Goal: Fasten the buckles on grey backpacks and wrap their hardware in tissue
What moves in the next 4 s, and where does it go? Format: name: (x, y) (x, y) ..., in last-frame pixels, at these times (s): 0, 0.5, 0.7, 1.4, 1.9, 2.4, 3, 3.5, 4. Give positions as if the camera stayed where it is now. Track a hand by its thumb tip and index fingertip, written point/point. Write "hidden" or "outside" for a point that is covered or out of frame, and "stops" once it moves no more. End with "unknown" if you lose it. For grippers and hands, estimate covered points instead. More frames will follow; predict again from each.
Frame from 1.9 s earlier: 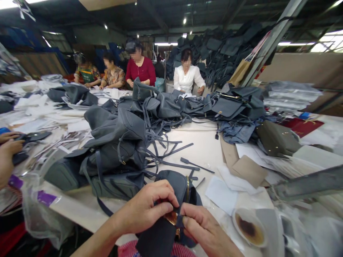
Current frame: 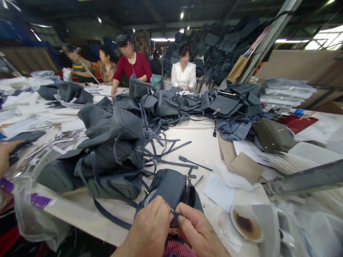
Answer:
grey backpack with gold buckle: (171, 198) (172, 202) (169, 203) (172, 206) (173, 209) (172, 208) (174, 206) (174, 211) (175, 212)
left hand: (164, 211)/(169, 221) (165, 226)/(173, 225) (163, 232)/(169, 234) (158, 221)/(162, 232) (166, 215)/(168, 224) (167, 222)/(166, 231) (173, 211)/(175, 223) (166, 217)/(171, 216) (176, 218)/(174, 226)
right hand: (173, 214)/(178, 231) (173, 220)/(173, 237) (169, 225)/(169, 238) (168, 225)/(171, 239) (175, 222)/(178, 235) (173, 226)/(176, 240) (177, 227)/(179, 240) (177, 229)/(178, 243) (177, 237)/(176, 251)

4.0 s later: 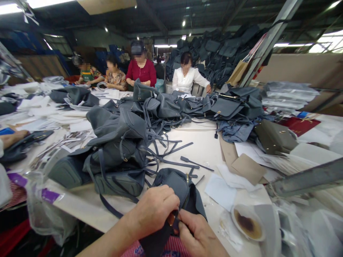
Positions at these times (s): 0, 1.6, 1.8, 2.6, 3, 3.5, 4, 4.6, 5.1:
grey backpack with gold buckle: (176, 201) (170, 200) (168, 198) (168, 191) (162, 193) (165, 195) (164, 194) (167, 196) (162, 196)
left hand: (177, 204)/(175, 213) (143, 189)/(149, 179) (141, 185)/(145, 175) (135, 175)/(137, 157) (184, 184)/(191, 179) (186, 184)/(191, 188) (186, 183)/(190, 187) (184, 177)/(184, 177) (169, 175)/(169, 170)

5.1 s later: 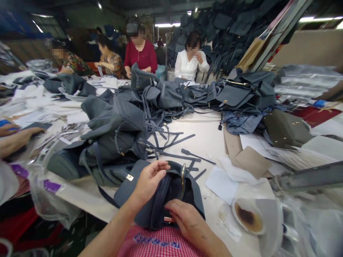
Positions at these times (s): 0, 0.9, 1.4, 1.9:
grey backpack with gold buckle: (160, 194) (155, 183) (151, 182) (150, 177)
left hand: (167, 173)/(167, 167) (124, 172)/(124, 167) (154, 196)/(153, 181) (174, 176)/(174, 174)
right hand: (171, 214)/(162, 214) (192, 219)/(195, 195) (181, 187)/(177, 187) (195, 181)/(191, 182)

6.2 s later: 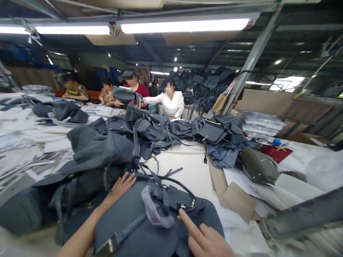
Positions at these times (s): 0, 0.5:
grey backpack with gold buckle: (158, 225) (168, 242)
left hand: (129, 190)/(138, 180) (126, 226)/(127, 230)
right hand: (193, 243)/(193, 254) outside

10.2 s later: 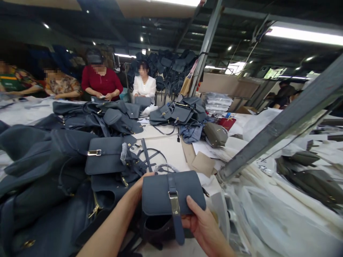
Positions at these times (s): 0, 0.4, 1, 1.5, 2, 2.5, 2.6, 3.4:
grey backpack with gold buckle: (171, 203) (172, 202) (173, 212) (169, 215) (168, 214) (167, 215) stops
left hand: (160, 168)/(161, 174) (150, 192)/(154, 193) (172, 233)/(177, 227) (170, 237)/(155, 226) (167, 222)/(156, 216) (167, 228)/(155, 219) (166, 229)/(155, 219) (161, 227)/(155, 221)
right hand: (186, 195)/(178, 193) (186, 194)/(178, 194) (183, 208)/(176, 206) (177, 216)/(175, 214) (174, 215)/(166, 217) (173, 216)/(169, 217) (173, 217)/(168, 218) (172, 217)/(163, 216)

